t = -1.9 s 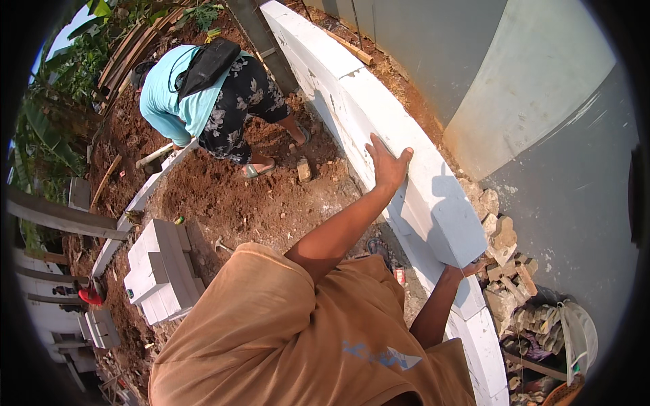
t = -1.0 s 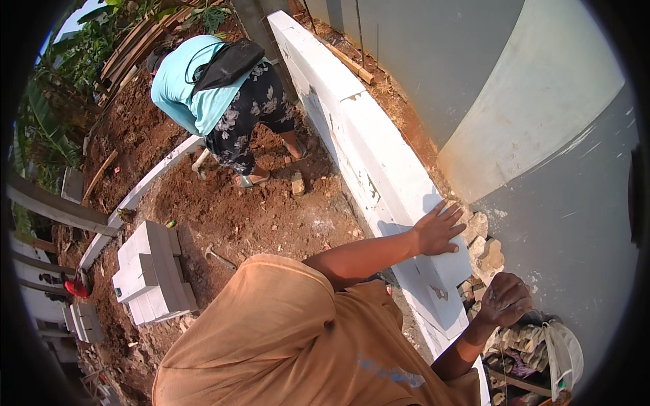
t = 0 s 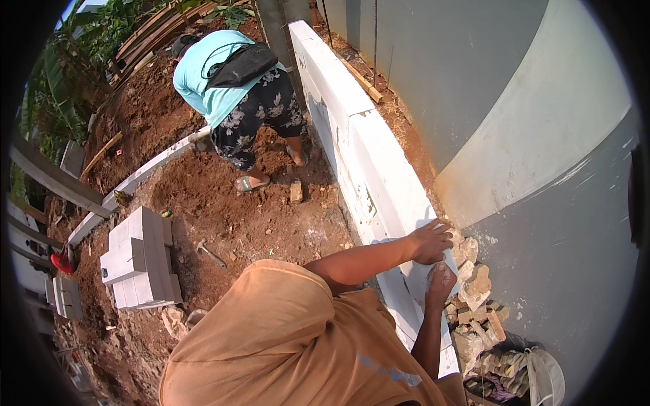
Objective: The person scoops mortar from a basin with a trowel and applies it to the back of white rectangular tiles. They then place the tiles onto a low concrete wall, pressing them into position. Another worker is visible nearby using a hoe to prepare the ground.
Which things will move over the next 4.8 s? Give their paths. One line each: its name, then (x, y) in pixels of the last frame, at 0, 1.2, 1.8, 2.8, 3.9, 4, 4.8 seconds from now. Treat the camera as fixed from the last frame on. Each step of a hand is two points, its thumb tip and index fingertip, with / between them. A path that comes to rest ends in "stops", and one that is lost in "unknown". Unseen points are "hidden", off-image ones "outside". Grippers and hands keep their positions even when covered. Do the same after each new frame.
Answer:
left hand: (441, 259)/(449, 245) (441, 268)/(450, 245) (442, 265)/(448, 239) (442, 264)/(445, 238) (436, 266)/(405, 258) (435, 266)/(404, 259) (409, 251)/(404, 261)
right hand: (440, 269)/(428, 285) (463, 323)/(455, 311) (463, 317)/(452, 305) (461, 309)/(455, 296) (476, 267)/(457, 282) (473, 265)/(456, 280) (434, 219)/(427, 229)

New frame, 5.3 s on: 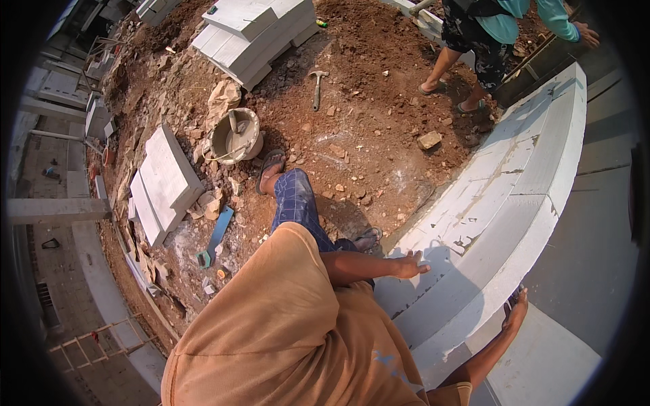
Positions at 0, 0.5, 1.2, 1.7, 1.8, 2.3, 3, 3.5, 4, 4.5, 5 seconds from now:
round mortar bucket: (237, 136) (237, 136) (244, 132) (232, 179) (240, 206) (275, 285) (244, 232) stops
mason's trowel: (235, 128) (235, 128) (242, 123) (237, 165) (248, 191) (287, 287) (254, 231) (267, 234) (257, 246) (251, 270) (361, 365)
left hand: (430, 267)/(417, 252) (234, 156)/(237, 160) (224, 148)/(230, 150) (202, 157)/(208, 171) (198, 175)/(207, 190) (256, 261)/(256, 272) (223, 230)/(229, 237) (205, 226)/(205, 219) (201, 218)/(201, 210) (171, 250)/(173, 241) (175, 263)/(170, 248)
right hand: (524, 289)/(520, 285) (405, 219)/(410, 201) (314, 306)/(324, 306) (308, 306)/(315, 299) (309, 305)/(315, 298) (310, 300)/(312, 294) (270, 273)/(278, 270) (266, 236)/(270, 231) (252, 264)/(263, 263) (239, 302)/(251, 300) (329, 366)/(338, 367)

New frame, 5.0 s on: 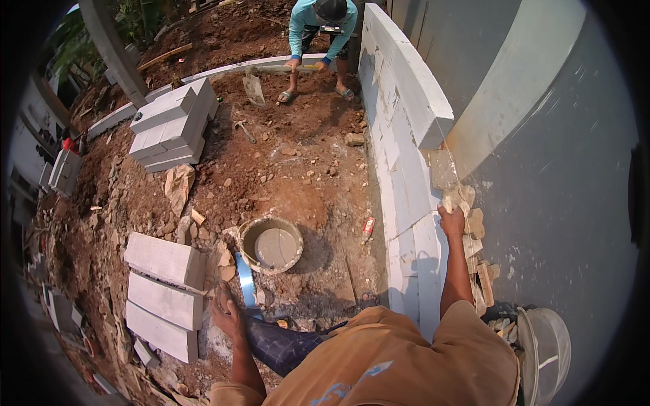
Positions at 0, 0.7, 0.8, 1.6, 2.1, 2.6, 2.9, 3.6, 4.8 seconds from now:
mason's trowel: (444, 178) (451, 181) (443, 176) (370, 211) (284, 248) (306, 237) (407, 208) (458, 235) (455, 208)
left hand: (230, 300)/(213, 298) (230, 305)/(217, 304) (229, 307)/(215, 307) (229, 312)/(215, 310) (233, 325)/(216, 320) (231, 307)/(216, 305) (229, 296)/(215, 296) (231, 289)/(220, 288) (225, 298)/(213, 296)
right hand: (437, 207)/(444, 209) (447, 213)/(457, 208) (442, 200)/(451, 196) (383, 246)/(388, 229) (291, 260)/(290, 254) (336, 261)/(336, 249) (419, 249)/(421, 236) (452, 271)/(465, 259) (449, 247)/(462, 233)

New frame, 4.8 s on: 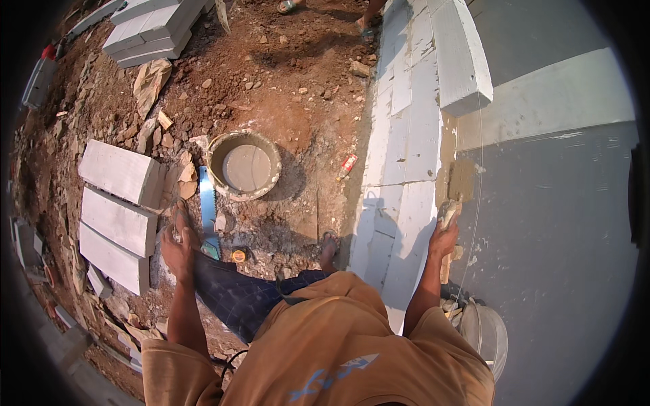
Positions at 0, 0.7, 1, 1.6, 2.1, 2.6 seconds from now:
mason's trowel: (458, 188) (288, 160) (258, 167) (294, 168) (442, 237) (436, 274)
left hand: (185, 230)/(171, 225) (187, 242)/(172, 237) (189, 258)/(173, 251) (187, 232)/(172, 228) (196, 207)/(180, 202) (198, 208)/(181, 204)
right hand: (440, 224)/(456, 215) (314, 188)/(312, 172) (263, 185)/(265, 173) (322, 209)/(323, 192) (427, 272)/(440, 264) (414, 309)/(430, 301)

